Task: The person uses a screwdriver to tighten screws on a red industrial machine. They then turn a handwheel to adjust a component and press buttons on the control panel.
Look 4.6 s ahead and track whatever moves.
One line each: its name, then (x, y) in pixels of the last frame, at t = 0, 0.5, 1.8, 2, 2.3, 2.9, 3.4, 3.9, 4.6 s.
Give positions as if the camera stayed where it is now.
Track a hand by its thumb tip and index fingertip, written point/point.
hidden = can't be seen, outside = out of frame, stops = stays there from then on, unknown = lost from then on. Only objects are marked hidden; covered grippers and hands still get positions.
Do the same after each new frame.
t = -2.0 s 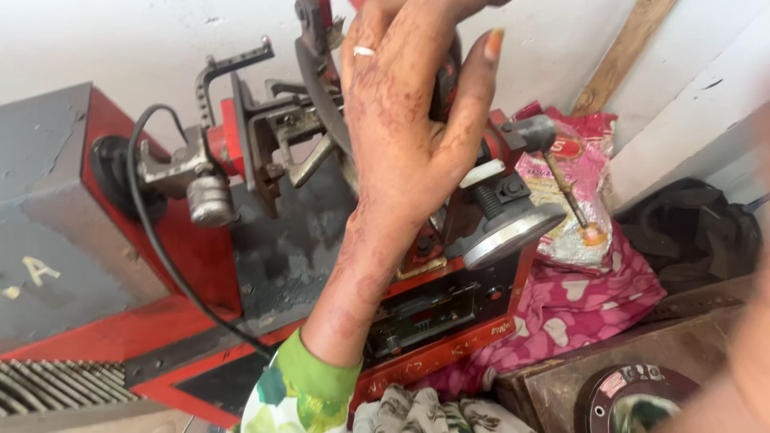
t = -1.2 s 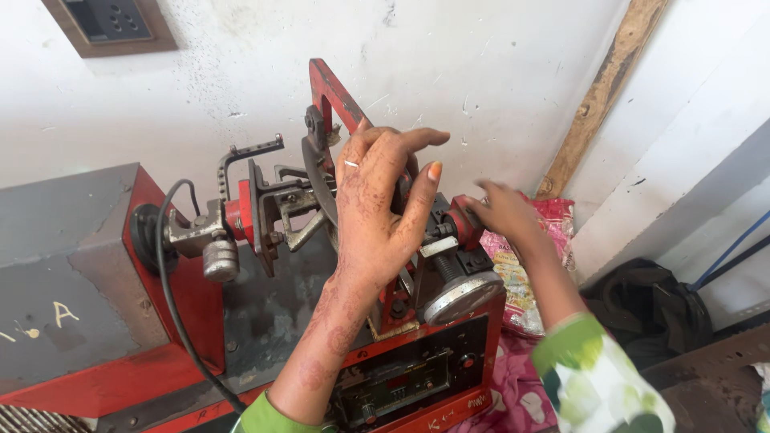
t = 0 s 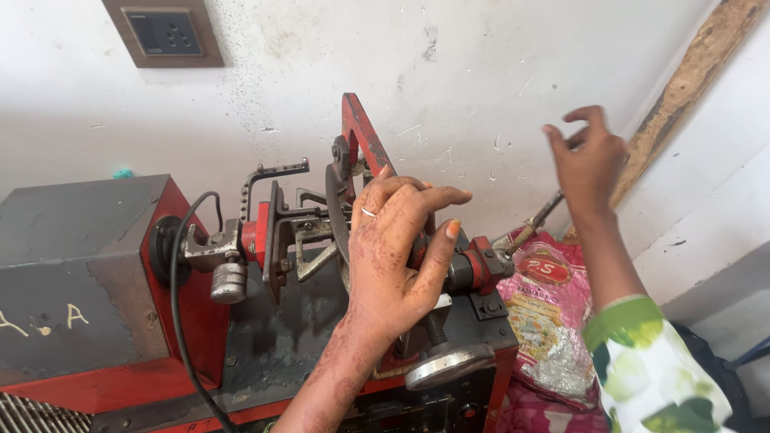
silver handwheel: (450, 366) (450, 366) (450, 366) (469, 365) (473, 359) (474, 368) (468, 371) (436, 371) (447, 385)
metal crank lever with orange knob: (538, 219) (521, 218) (539, 330) stops
left hand: (450, 226)/(462, 196) (453, 228)/(465, 198) (460, 242)/(467, 211) (461, 241)/(466, 209) (458, 239)/(463, 208) (456, 232)/(464, 213) (450, 240)/(463, 214) (446, 248)/(460, 220) (441, 235)/(450, 216)
right hand: (542, 132)/(566, 122) (507, 144)/(519, 142) (477, 379)/(532, 316) (407, 372)/(491, 331) (452, 363)/(474, 345) (438, 383)/(472, 351) (436, 352)/(477, 317) (423, 371)/(481, 328) (443, 342)/(502, 319)

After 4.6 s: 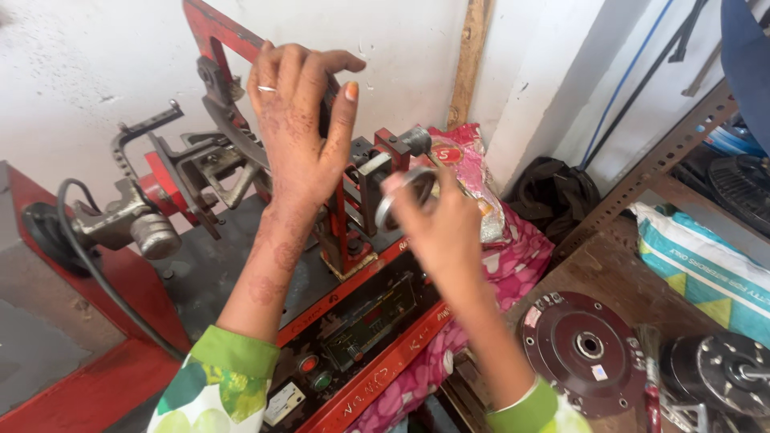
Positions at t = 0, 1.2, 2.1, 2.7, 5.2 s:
right hand: (387, 192)/(424, 161) (424, 166)/(427, 181) (390, 205)/(418, 162) (379, 227)/(384, 209) (633, 313)/(645, 292)

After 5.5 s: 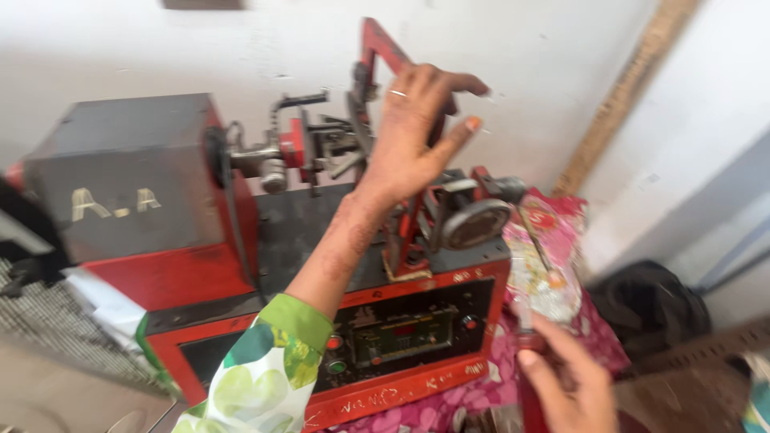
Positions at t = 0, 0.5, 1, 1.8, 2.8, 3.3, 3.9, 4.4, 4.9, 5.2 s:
red-handled screwdriver: (529, 355) (384, 282) (367, 216) (368, 201) (371, 190) (367, 202) (381, 203) (339, 80) (390, 140) (395, 130)
left hand: (478, 120)/(481, 89) (333, 193)/(337, 179) (346, 167)/(369, 170) (352, 173)/(374, 167) (354, 172)/(374, 171) (355, 172)/(375, 173) (360, 166)/(382, 162) (320, 3)/(328, 6) (293, 25)/(314, 15) (312, 101)/(334, 93)
right hand: (531, 365)/(532, 327) (394, 276)/(378, 258) (369, 233)/(367, 194) (360, 234)/(368, 186) (377, 232)/(353, 183) (361, 231)/(363, 178) (369, 227)/(379, 194) (324, 129)/(349, 125) (383, 166)/(397, 139) (401, 161)/(403, 116)

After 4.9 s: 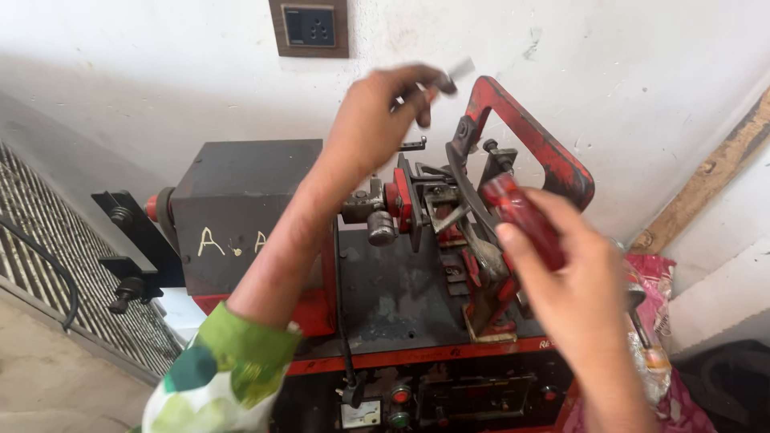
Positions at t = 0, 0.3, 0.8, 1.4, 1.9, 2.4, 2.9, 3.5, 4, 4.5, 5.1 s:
red-handled screwdriver: (515, 207) (528, 200) (499, 213) (486, 224) (461, 223) (468, 232) (479, 231) (508, 280) (479, 273) (471, 274) (487, 269)
left hand: (426, 87)/(446, 77) (438, 162)/(460, 155) (436, 185)/(463, 177) (431, 200)/(469, 199) (418, 90)/(440, 96) (441, 94)/(453, 116) (454, 106)/(473, 137) (482, 216)/(511, 227) (452, 223)/(479, 232) (452, 225)/(474, 232) (453, 222)/(477, 225)
right hand: (506, 235)/(518, 204) (531, 234)/(539, 186) (520, 252)/(522, 200) (498, 263)/(492, 229) (453, 264)/(470, 228) (499, 253)/(447, 261) (462, 244)/(463, 225) (537, 293)/(490, 293) (499, 276)/(473, 292) (492, 281)/(463, 295) (504, 293)/(477, 272)

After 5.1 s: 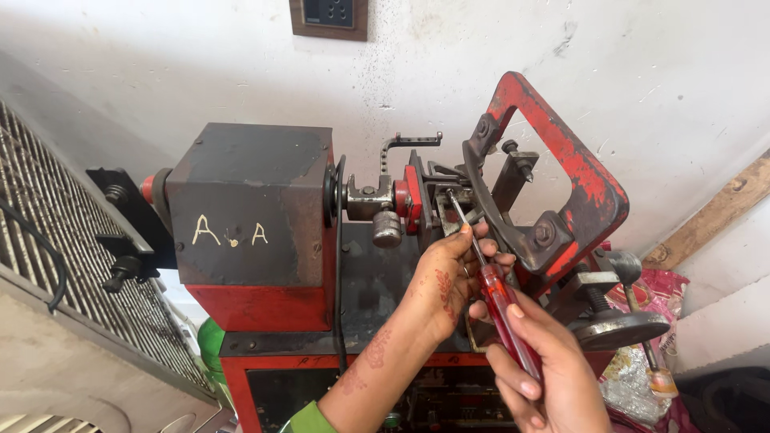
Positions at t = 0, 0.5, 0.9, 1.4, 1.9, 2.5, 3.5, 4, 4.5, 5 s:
red-handled screwdriver: (493, 283) (477, 256) (480, 272) (484, 254) (485, 267) (465, 237) (496, 269) (505, 304) (414, 316) (441, 333)
left hand: (461, 228)/(486, 233) (465, 218)/(490, 216) (461, 225)/(481, 226) (467, 226)/(482, 227) (462, 225)/(478, 226) (460, 222)/(484, 218) (469, 222)/(494, 220) (470, 257)/(499, 259) (363, 261)/(390, 265) (392, 250)/(428, 267)
right hand: (510, 312)/(482, 286) (475, 318)/(490, 241) (500, 313)/(476, 301) (496, 305)/(513, 263) (495, 293)/(476, 289) (469, 311)/(478, 248) (496, 296)/(504, 267) (512, 352)/(531, 310) (437, 359)/(442, 348) (460, 386)/(476, 361)

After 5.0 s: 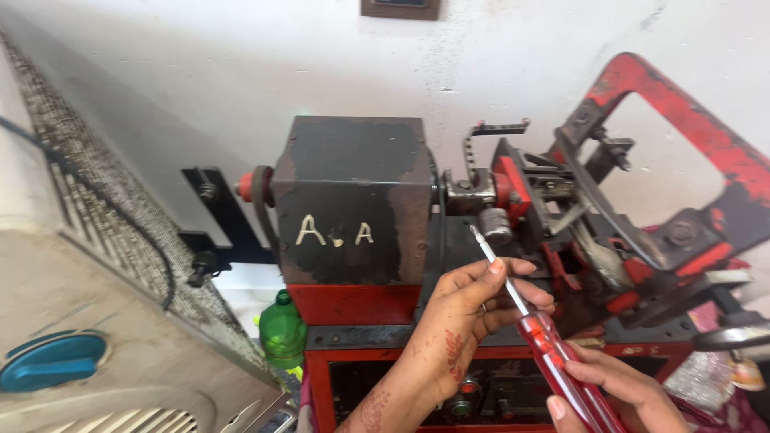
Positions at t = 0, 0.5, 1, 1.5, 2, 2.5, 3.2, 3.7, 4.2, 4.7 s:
red-handled screwdriver: (541, 337) (560, 350) (707, 415) outside outside outside (691, 182) (685, 185) (672, 186) (681, 189)
left hand: (497, 254)/(531, 270) (540, 266)/(572, 288) (663, 312)/(692, 340) (672, 378)/(681, 386) (683, 372)/(675, 358) (683, 340)/(688, 315) (689, 356)/(675, 312) (693, 350)/(677, 304) (702, 245)/(675, 214) (657, 217)/(637, 194)
right hand: (555, 387)/(572, 363) (555, 410)/(579, 386) outside outside outside outside (703, 160)/(720, 154) (694, 163)/(710, 154) (681, 167)/(683, 166) (727, 126)/(725, 151)

